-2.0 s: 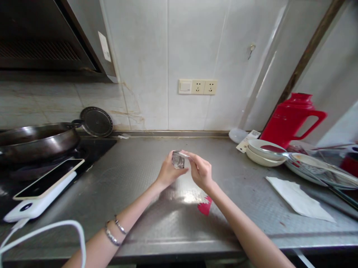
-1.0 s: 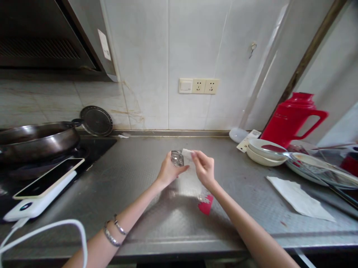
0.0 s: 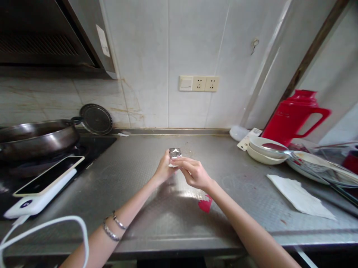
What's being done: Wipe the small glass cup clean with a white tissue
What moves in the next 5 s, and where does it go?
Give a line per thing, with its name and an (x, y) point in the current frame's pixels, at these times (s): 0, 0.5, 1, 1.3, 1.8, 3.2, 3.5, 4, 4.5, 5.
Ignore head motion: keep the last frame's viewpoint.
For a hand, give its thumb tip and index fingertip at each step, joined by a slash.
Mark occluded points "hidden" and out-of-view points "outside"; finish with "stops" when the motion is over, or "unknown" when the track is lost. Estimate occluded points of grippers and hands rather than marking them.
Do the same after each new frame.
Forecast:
small clear glass cup: (175, 155) (180, 162) (178, 156) (177, 156) (177, 155) (178, 158) (181, 161) (180, 160) (183, 164) (181, 164)
small folded white tissue: (173, 163) (177, 155) (185, 154) (179, 154) (192, 145) (184, 148) (187, 149) (183, 152) (194, 148) (179, 157)
left hand: (183, 165)/(177, 156) (189, 169)/(186, 160) (187, 164)/(182, 158) (187, 163)/(182, 155) (190, 162)/(182, 157) (188, 170)/(180, 151) (190, 174)/(182, 154) (190, 169)/(181, 154) (190, 177)/(184, 156) (190, 176)/(185, 154)
right hand: (182, 167)/(171, 164) (186, 162)/(175, 156) (190, 158)/(182, 152) (187, 159)/(178, 153) (198, 148)/(192, 146) (186, 151)/(180, 151) (190, 149)/(186, 153) (187, 155)/(181, 153) (198, 146)/(198, 159) (184, 161)/(177, 160)

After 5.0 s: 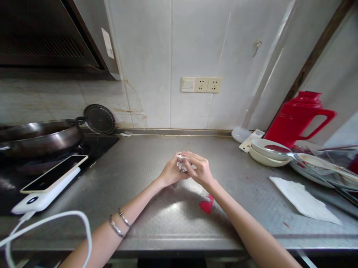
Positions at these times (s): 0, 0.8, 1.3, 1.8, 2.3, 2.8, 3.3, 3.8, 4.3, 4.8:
small clear glass cup: (182, 165) (183, 162) (176, 156) (184, 162) (181, 161) (179, 155) (179, 156) (177, 157) (180, 159) (177, 156)
small folded white tissue: (181, 157) (183, 153) (181, 156) (187, 154) (182, 158) (184, 154) (187, 156) (181, 154) (186, 150) (176, 160)
left hand: (191, 176)/(187, 155) (193, 174)/(186, 155) (187, 163)/(178, 154) (193, 173)/(185, 158) (192, 169)/(184, 159) (189, 161)/(183, 156) (190, 164)/(181, 156) (188, 162)/(181, 155) (190, 168)/(180, 155) (185, 167)/(179, 156)
right hand: (186, 161)/(179, 160) (187, 156)/(182, 155) (187, 158)/(181, 155) (190, 153)/(186, 160) (187, 159)/(182, 166) (189, 157)/(183, 157) (191, 155)/(185, 157) (186, 159)/(179, 157) (191, 154)/(185, 152) (183, 168)/(172, 165)

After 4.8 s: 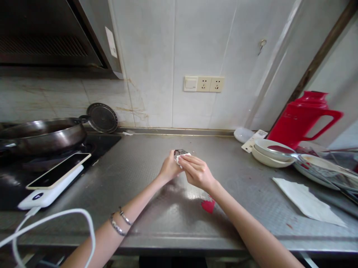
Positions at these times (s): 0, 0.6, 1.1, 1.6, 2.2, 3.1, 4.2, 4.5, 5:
small clear glass cup: (180, 156) (185, 159) (181, 157) (185, 156) (185, 159) (185, 162) (185, 161) (184, 158) (183, 162)
small folded white tissue: (179, 159) (190, 148) (185, 149) (189, 148) (193, 148) (181, 153) (182, 154) (185, 152) (181, 155)
left hand: (188, 166)/(181, 155) (195, 169)/(187, 155) (192, 162)/(187, 156) (193, 175)/(178, 141) (194, 171)/(184, 148) (193, 170)/(186, 153) (195, 170)/(187, 155) (193, 169)/(184, 153) (193, 169)/(189, 156)
right hand: (186, 167)/(174, 164) (196, 152)/(190, 149) (183, 171)/(182, 149) (183, 166)/(184, 150) (192, 150)/(190, 154) (190, 158)/(182, 153) (191, 160)/(183, 156) (193, 159)/(185, 156) (187, 163)/(179, 160)

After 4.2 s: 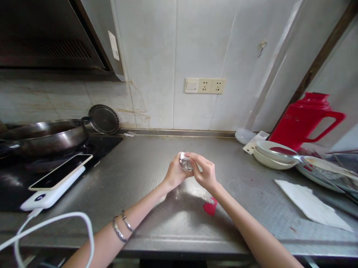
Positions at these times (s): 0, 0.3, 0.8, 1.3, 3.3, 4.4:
small folded white tissue: (183, 156) (186, 153) (182, 156) (181, 166) (181, 164) hidden
left hand: (197, 172)/(189, 157) (195, 171)/(186, 154) (194, 171)/(191, 158) (190, 171)/(186, 157) (190, 167)/(185, 162) unknown
right hand: (192, 161)/(185, 158) (194, 161)/(187, 158) (188, 165)/(181, 162) (187, 171)/(180, 172) (188, 166)/(182, 167) (182, 170)/(187, 147)

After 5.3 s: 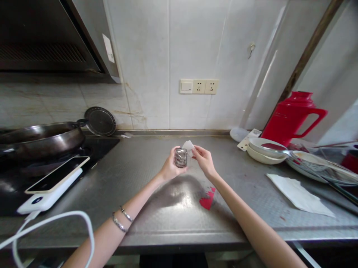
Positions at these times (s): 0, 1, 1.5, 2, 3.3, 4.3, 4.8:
small folded white tissue: (189, 147) (190, 145) (180, 152) (179, 158) (179, 154) (180, 155) (177, 154)
left hand: (189, 169)/(181, 148) (187, 170)/(180, 151) (186, 172)/(185, 156) unknown
right hand: (190, 149)/(187, 147) (195, 148)/(191, 146) (187, 158)/(180, 154) (186, 159)/(180, 159) (188, 157)/(181, 155) (188, 155)/(182, 154) (184, 163)/(175, 159)

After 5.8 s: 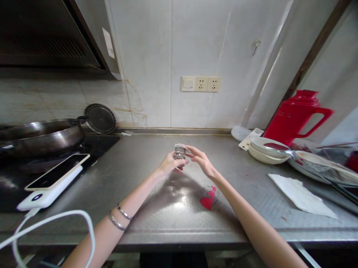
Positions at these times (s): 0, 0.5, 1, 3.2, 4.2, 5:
small folded white tissue: (181, 147) (179, 146) (182, 146) (186, 148) (189, 147) (179, 160)
left hand: (188, 162)/(185, 157) (188, 162)/(188, 155) (189, 168)/(181, 145) (191, 167)/(184, 153) (189, 168)/(180, 154) unknown
right hand: (188, 158)/(181, 147) (179, 167)/(181, 146) (180, 162)/(183, 145) (195, 150)/(187, 147) (195, 149)/(189, 149) (186, 159)/(178, 158)

